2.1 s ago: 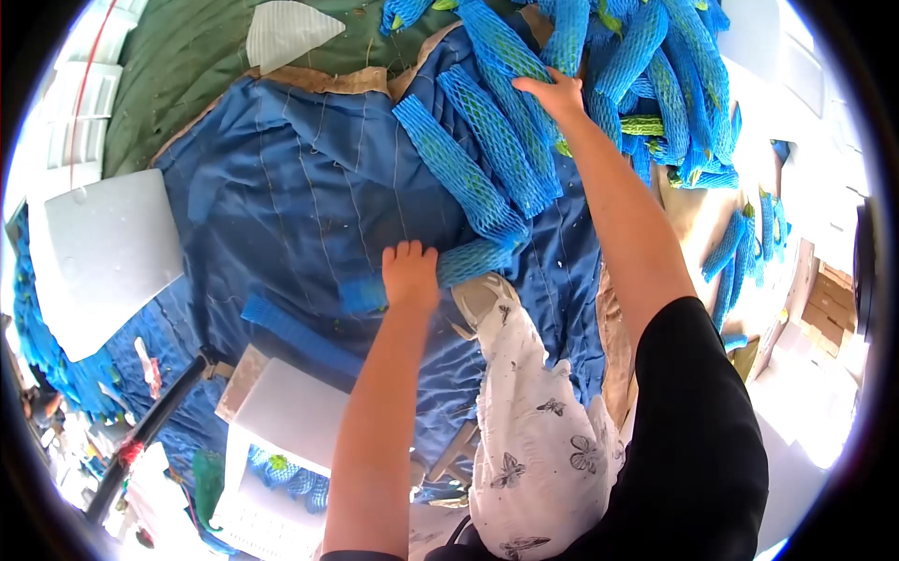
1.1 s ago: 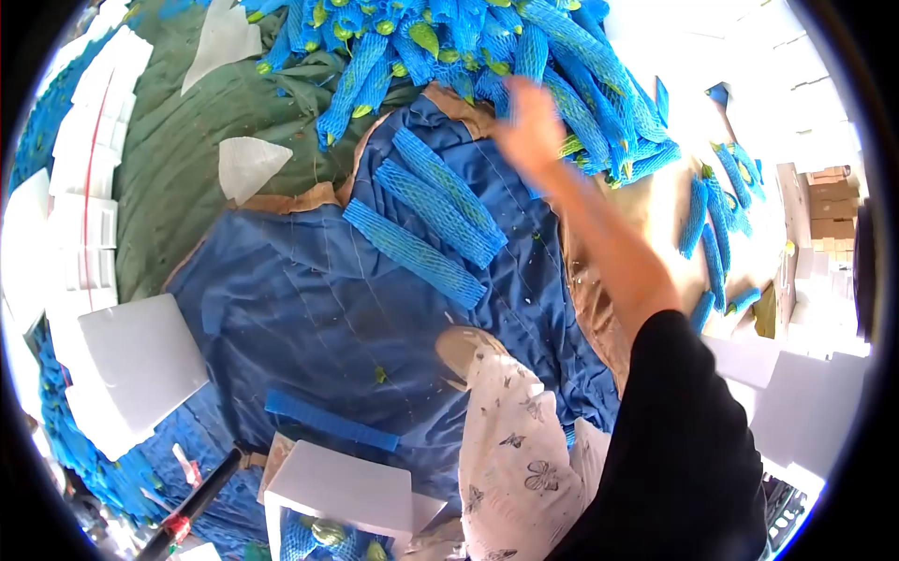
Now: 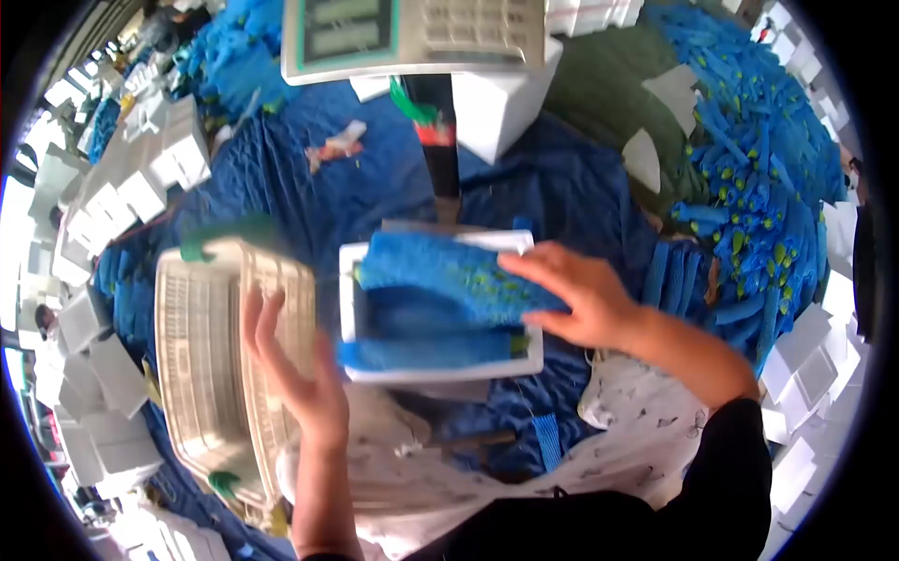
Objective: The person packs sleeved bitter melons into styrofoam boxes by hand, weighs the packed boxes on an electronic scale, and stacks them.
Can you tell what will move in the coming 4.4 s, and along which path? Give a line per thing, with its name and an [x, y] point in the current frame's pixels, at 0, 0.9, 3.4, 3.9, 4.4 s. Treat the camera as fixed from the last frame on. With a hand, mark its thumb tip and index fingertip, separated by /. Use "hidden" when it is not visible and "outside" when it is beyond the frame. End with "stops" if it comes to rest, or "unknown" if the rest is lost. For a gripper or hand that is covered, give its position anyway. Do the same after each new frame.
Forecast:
large bitter melon in blue net sleeve: [461, 278] [414, 276] hidden hidden hidden
bitter melon in blue net sleeve: hidden hidden [751, 360] [707, 348] [707, 348]
bitter melon in blue net sleeve: hidden hidden [763, 383] [763, 383] [734, 399]
left hand: [324, 335]/[286, 296] [298, 319]/[277, 288] [474, 303]/[463, 298] [465, 301]/[461, 301] [441, 307]/[429, 303]
right hand: [535, 318]/[512, 259] [428, 320]/[416, 260] [735, 367]/[751, 379] [708, 376]/[710, 376] [712, 404]/[718, 415]

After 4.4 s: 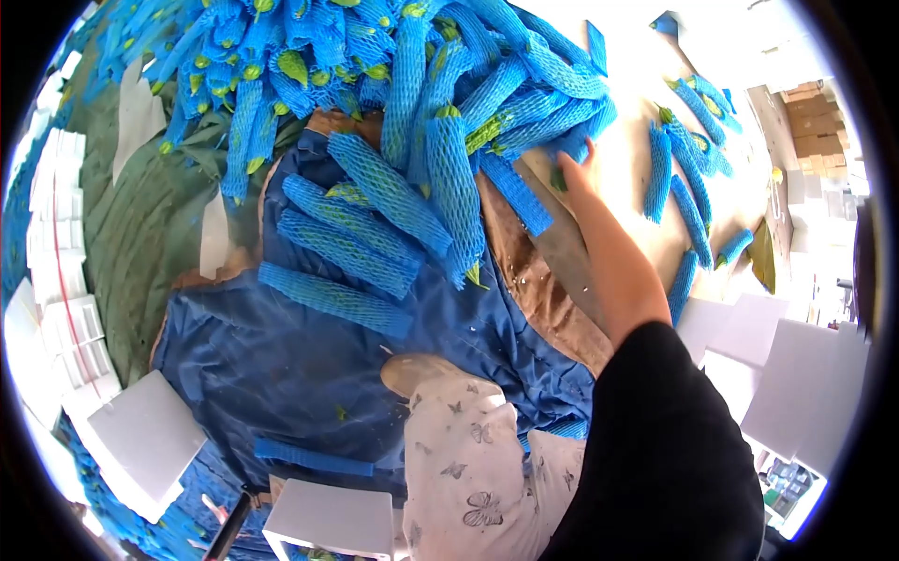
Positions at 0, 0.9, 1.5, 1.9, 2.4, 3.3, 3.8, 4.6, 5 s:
white styrofoam box: [330, 526] [330, 526] [330, 526] [330, 526] [330, 534] [336, 524] [332, 532] [338, 537] outside
large bitter melon in blue net sleeve: hidden outside outside outside outside [281, 486] [448, 310] [448, 310] hidden
bitter melon in blue net sleeve: [580, 136] outside outside stops
bitter melon in blue net sleeve: [548, 128] [548, 128] [548, 128] [548, 128] [548, 128] [548, 128] [548, 128] [503, 314] outside
left hand: outside/[335, 560] outside outside outside outside outside outside outside outside
right hand: [568, 166]/[592, 148] outside outside outside outside outside/[426, 525] [534, 245]/[538, 224] [514, 333]/[512, 284] outside

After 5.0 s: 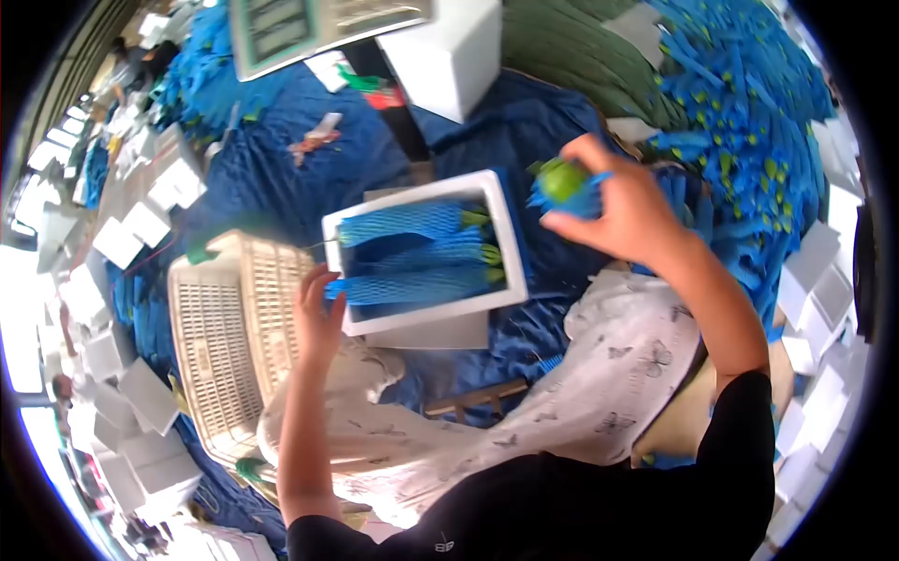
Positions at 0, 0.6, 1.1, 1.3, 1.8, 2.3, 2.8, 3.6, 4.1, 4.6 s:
bitter melon in blue net sleeve: [569, 191] [416, 243] stops
left hand: [344, 298]/[339, 277] [290, 315]/[281, 297] [334, 302]/[330, 278] [340, 302]/[315, 273] [354, 316]/[331, 284] [359, 315]/[330, 281] [358, 314]/[329, 284] [415, 338]/[422, 315] [415, 335]/[419, 311] [401, 322]/[401, 303]
right hand: [559, 221]/[574, 166] [373, 323]/[364, 301] [434, 346]/[438, 337] [438, 321]/[421, 302] [385, 307]/[344, 297] [387, 315]/[372, 308] [388, 325]/[371, 310] [417, 350]/[427, 347] [423, 355]/[427, 352] [434, 368]/[434, 360]

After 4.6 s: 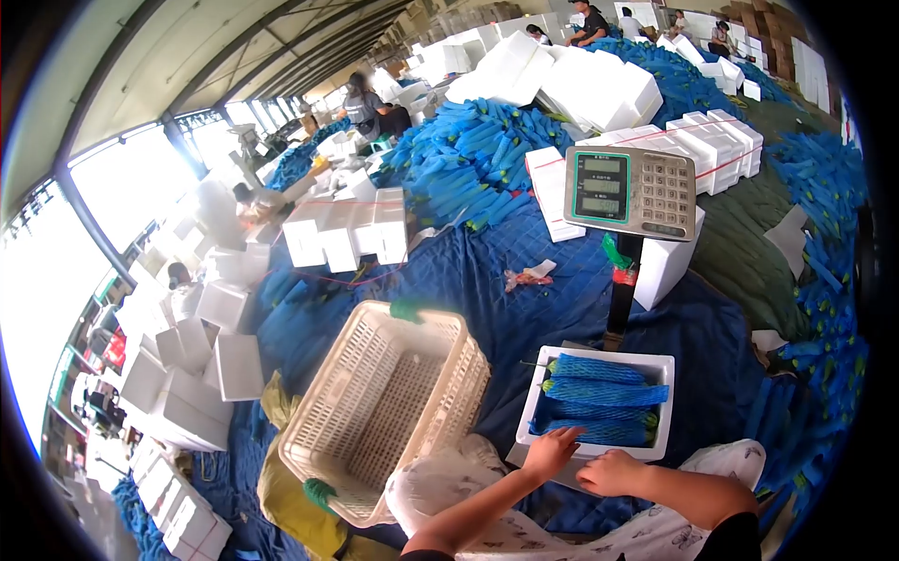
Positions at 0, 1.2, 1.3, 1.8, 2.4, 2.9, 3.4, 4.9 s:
left hand: [575, 444]/[583, 430] [580, 427]/[571, 416] [586, 424]/[575, 418] [587, 423]/[575, 421] [580, 413]/[574, 402] [585, 405]/[573, 401] [574, 397]/[575, 392] [564, 372]/[563, 376]
right hand: [582, 485]/[583, 480] [586, 493]/[584, 486] [588, 493]/[585, 487] [613, 438]/[613, 427] [608, 405]/[603, 385] [618, 394]/[610, 370] [609, 380]/[611, 385] [633, 387]/[637, 385]

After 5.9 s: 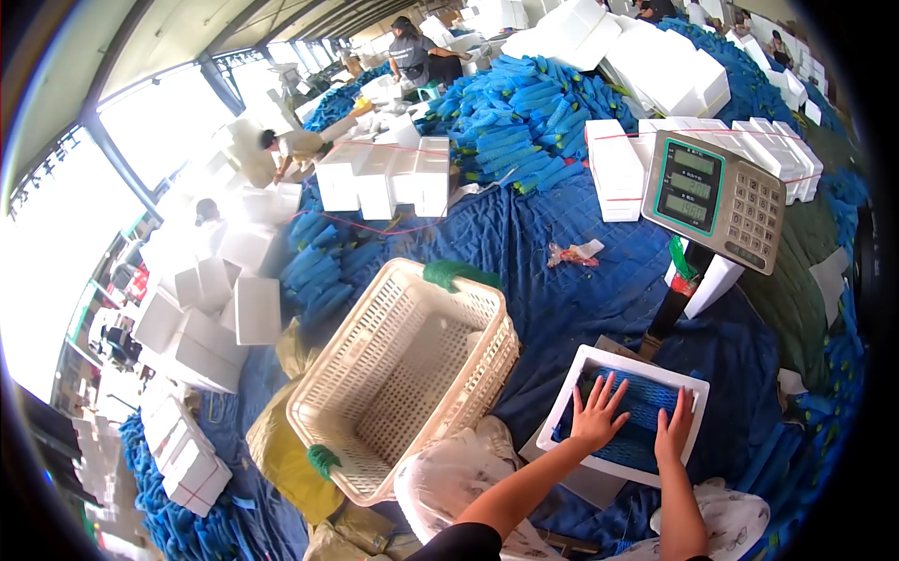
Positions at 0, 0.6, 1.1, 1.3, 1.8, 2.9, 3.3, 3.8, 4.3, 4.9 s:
white styrofoam box: [624, 417] [624, 417] [624, 417] [624, 417] [626, 417] [744, 453] hidden outside outside outside
left hand: [628, 421]/[627, 387] [614, 460]/[634, 409] [576, 445]/[586, 438] [582, 439]/[584, 442] [567, 408]/[558, 385] [669, 431]/[675, 410] [735, 551]/[758, 528] outside outside outside
right hand: [663, 414]/[682, 390] [649, 424]/[676, 403] [648, 468]/[656, 456] [646, 467]/[646, 457] [666, 435]/[669, 429] [773, 512]/[786, 502] unknown

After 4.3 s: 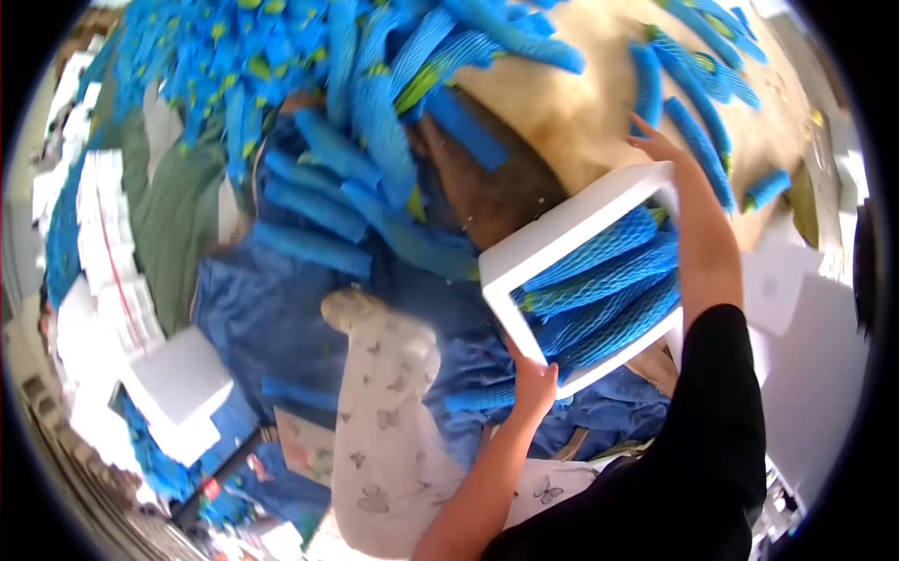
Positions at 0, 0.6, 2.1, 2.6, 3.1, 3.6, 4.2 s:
electronic platform scale: [239, 456] [239, 456] [239, 456] [239, 456] [237, 466] [180, 461] [138, 318]
left hand: [551, 360]/[503, 336] [550, 362]/[509, 323] [292, 495]/[282, 496] [341, 511]/[347, 520] [390, 493]/[404, 474] [345, 522]/[345, 503] [280, 414]/[286, 401]
right hand: [625, 142]/[628, 111] [649, 113]/[650, 102] [311, 419]/[296, 417] [229, 419]/[204, 411] [198, 481]/[197, 470] [138, 477]/[131, 465] [91, 329]/[86, 313]

